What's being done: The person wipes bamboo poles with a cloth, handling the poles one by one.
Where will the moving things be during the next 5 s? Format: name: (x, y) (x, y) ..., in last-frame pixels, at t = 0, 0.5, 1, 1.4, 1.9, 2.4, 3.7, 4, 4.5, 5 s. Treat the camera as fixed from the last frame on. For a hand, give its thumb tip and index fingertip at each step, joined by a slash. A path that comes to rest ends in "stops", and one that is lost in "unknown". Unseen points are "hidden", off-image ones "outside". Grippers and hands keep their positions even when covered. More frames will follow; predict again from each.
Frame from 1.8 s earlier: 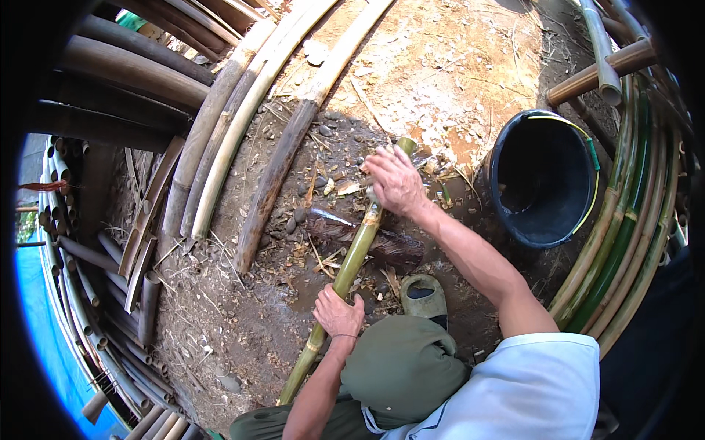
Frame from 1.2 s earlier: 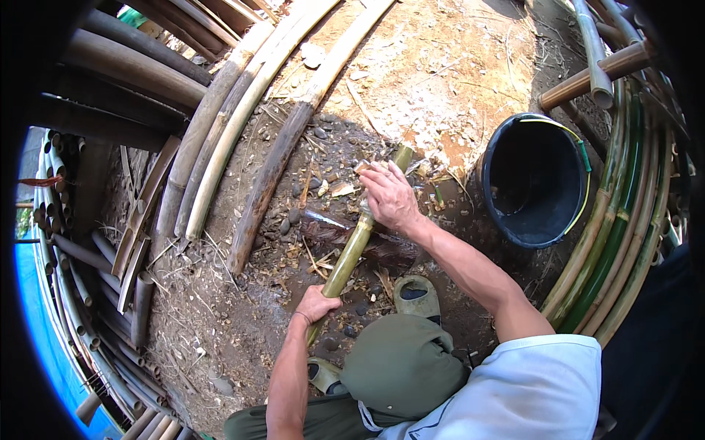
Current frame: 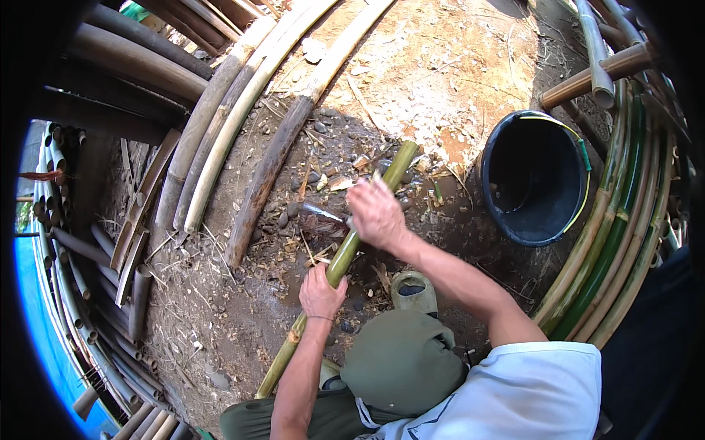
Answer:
olive-green bamboo pole: (337, 267) (332, 271) (339, 268) (332, 277) (334, 268) (201, 168) hidden outside (577, 334) (614, 258)
crumpled beige cloth: (365, 207) (363, 210) (438, 117) (527, 161) (517, 186) stops
left hand: (343, 280)/(326, 266) (342, 282)/(335, 274) (347, 277)/(334, 267) (320, 293)/(315, 288) (282, 376)/(276, 359) (175, 269)/(172, 254) unknown
right hand: (355, 209)/(351, 191) (359, 205)/(351, 191) (428, 98)/(422, 102) (537, 153)/(549, 136) (462, 322)/(435, 314) (463, 394)/(510, 357) unknown

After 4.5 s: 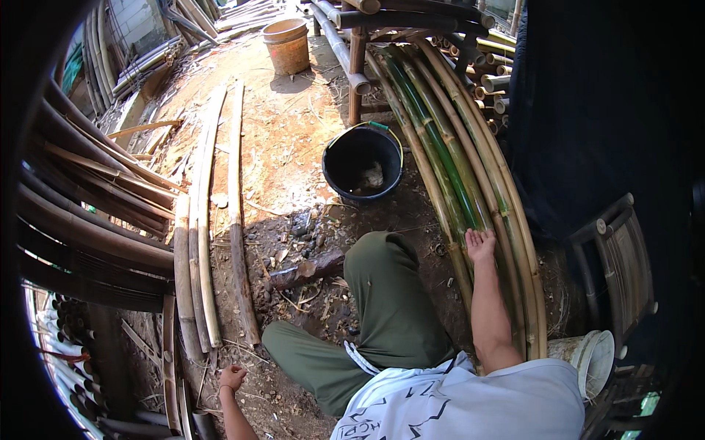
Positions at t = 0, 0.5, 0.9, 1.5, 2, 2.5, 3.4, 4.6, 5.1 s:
olive-green bamboo pole: (471, 192) (438, 140) (438, 140) hidden hidden hidden hidden hidden hidden
green and cream bamboo pole: (204, 203) (204, 203) (190, 224) (234, 216) (279, 213) (288, 217) (289, 215) (283, 213) (283, 230)
crumpled beige cloth: (371, 176) (371, 176) (371, 176) (347, 192) (317, 211) (290, 239) (281, 203) (311, 309) (273, 221)
left hand: (237, 371)/(233, 370) (249, 351)/(238, 353) (214, 353)/(190, 348) (290, 325)/(276, 323) (336, 306)/(314, 303) (305, 322)/(323, 316) (312, 310)/(317, 315) (308, 320)/(327, 311) (344, 327)/(330, 327)
right hand: (488, 226)/(478, 231) (482, 229)/(481, 232) (397, 197)/(394, 183) (344, 187)/(350, 181) (321, 195)/(308, 200) (285, 242)/(284, 241) (273, 207)/(273, 208) (314, 313)/(307, 310) (267, 225)/(267, 222)

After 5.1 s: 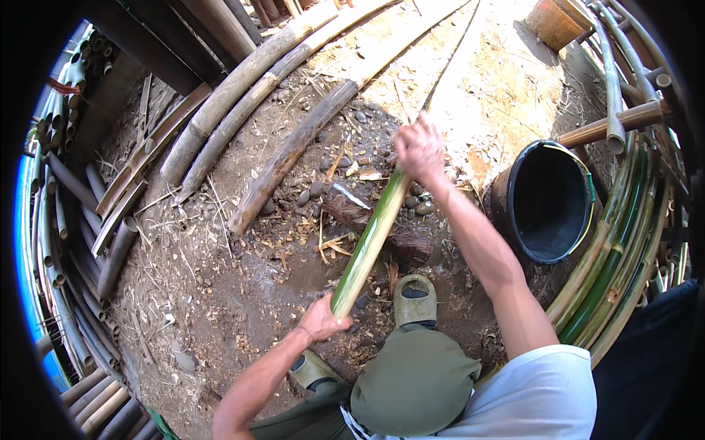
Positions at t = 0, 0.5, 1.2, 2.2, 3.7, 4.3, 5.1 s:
green and cream bamboo pole: (408, 165) (390, 209) (400, 197) (407, 182) (391, 177) (410, 195) (369, 255)
crumpled beige cloth: (410, 147) (402, 196) (378, 228) (381, 213) (521, 156) (443, 222) (303, 320)
left hand: (349, 323)/(337, 301) (280, 401)/(268, 379) (300, 381)/(292, 359) (318, 345)/(302, 324) (286, 390)/(287, 370) (272, 379)/(254, 360) (303, 340)/(287, 324)
right hand: (398, 142)/(400, 137) (392, 182)/(394, 177) (368, 223)/(365, 219) (368, 206)/(370, 206) (528, 130)/(519, 126) (501, 181)/(498, 188) (303, 334)/(288, 325)

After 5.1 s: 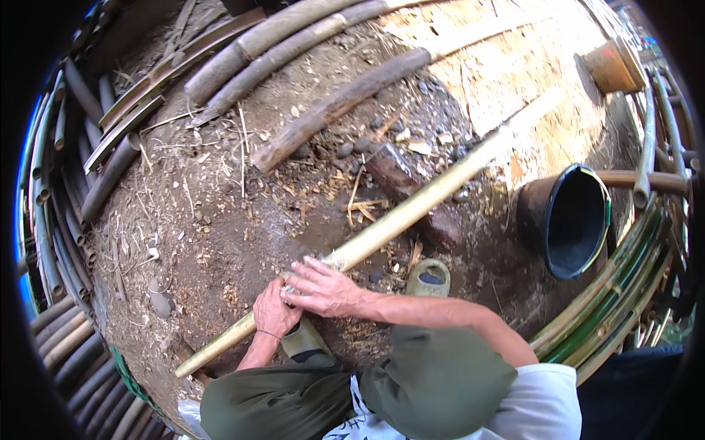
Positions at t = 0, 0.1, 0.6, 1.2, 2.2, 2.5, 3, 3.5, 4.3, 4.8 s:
green and cream bamboo pole: (388, 225) (381, 228) (383, 228) (367, 247) (348, 253) (367, 237) (364, 240) (353, 247) stops
crumpled beige cloth: (308, 280) (350, 245) (425, 184) (474, 153) (369, 236) (375, 228) (369, 237) (378, 233) (460, 154) (409, 201)
left hand: (297, 302)/(284, 282) (299, 301)/(285, 284) (312, 316)/(304, 299) (315, 306)/(307, 295) (302, 315)/(305, 308) (306, 306)/(295, 278) (304, 310)/(299, 290) (268, 330)/(254, 313) (318, 302)/(302, 283) (322, 294)/(310, 270)
right hand: (304, 297)/(291, 284) (342, 250)/(336, 241) (412, 175)/(409, 168) (470, 145)/(467, 141) (348, 239)/(345, 232) (365, 237)/(359, 230) (355, 249)/(349, 238) (363, 243)/(355, 235) (453, 142)/(451, 142) (402, 200)/(397, 194)

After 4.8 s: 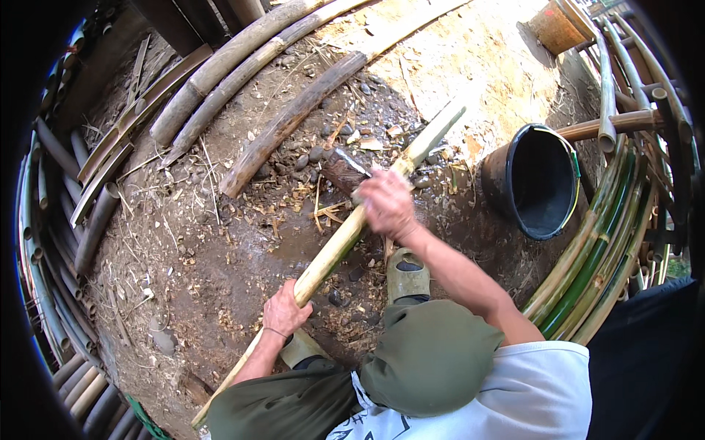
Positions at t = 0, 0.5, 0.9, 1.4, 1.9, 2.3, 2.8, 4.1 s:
green and cream bamboo pole: (333, 253) (327, 256) (321, 257) (334, 248) (332, 252) (313, 249) (322, 267) (330, 266)
crumpled beige cloth: (374, 198) (361, 207) (353, 215) (390, 176) (419, 153) (543, 170) hidden (437, 124)
left hand: (311, 303)/(296, 282) (311, 296)/(296, 270) (309, 301)/(301, 284) (311, 294)/(304, 275) (311, 301)/(309, 283) (262, 353)/(253, 333) (292, 330)/(282, 296) (323, 306)/(316, 284)
right hand: (367, 198)/(361, 194) (354, 210)/(347, 206) (344, 217)/(339, 211) (383, 171)/(379, 168) (412, 146)/(408, 145) (557, 153)/(545, 152) (485, 156)/(480, 160) (425, 115)/(425, 119)

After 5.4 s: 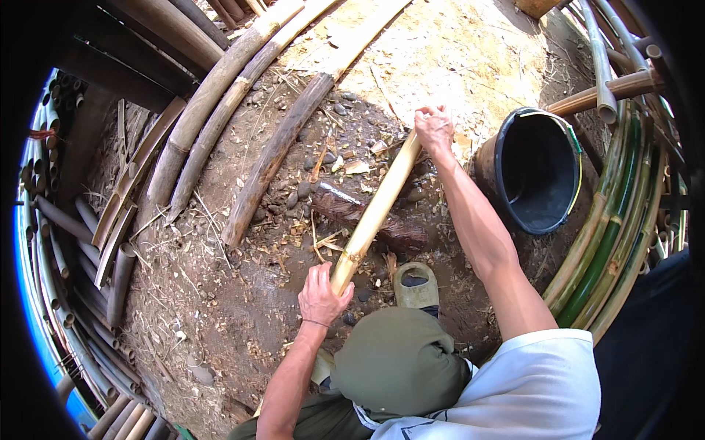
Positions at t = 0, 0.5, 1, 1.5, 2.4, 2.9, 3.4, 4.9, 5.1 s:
green and cream bamboo pole: (339, 279) (338, 275) (335, 278) (337, 276) (331, 288) (327, 263) (274, 143) hidden hidden
crumpled beige cloth: (428, 124) (433, 138) (426, 146) (408, 161) (437, 111) (518, 200) stops
left hand: (349, 284)/(328, 260) (345, 285)/(331, 279) (344, 289)/(324, 272) (343, 290)/(331, 278) (329, 321)/(313, 300) (280, 353)/(268, 335) (237, 242)/(230, 221) unknown
right hand: (414, 115)/(416, 118) (416, 125)/(419, 129) (409, 136)/(411, 137) (391, 150)/(396, 150) (428, 88)/(426, 92) (493, 294)/(515, 267) (480, 436)/(503, 433) unknown

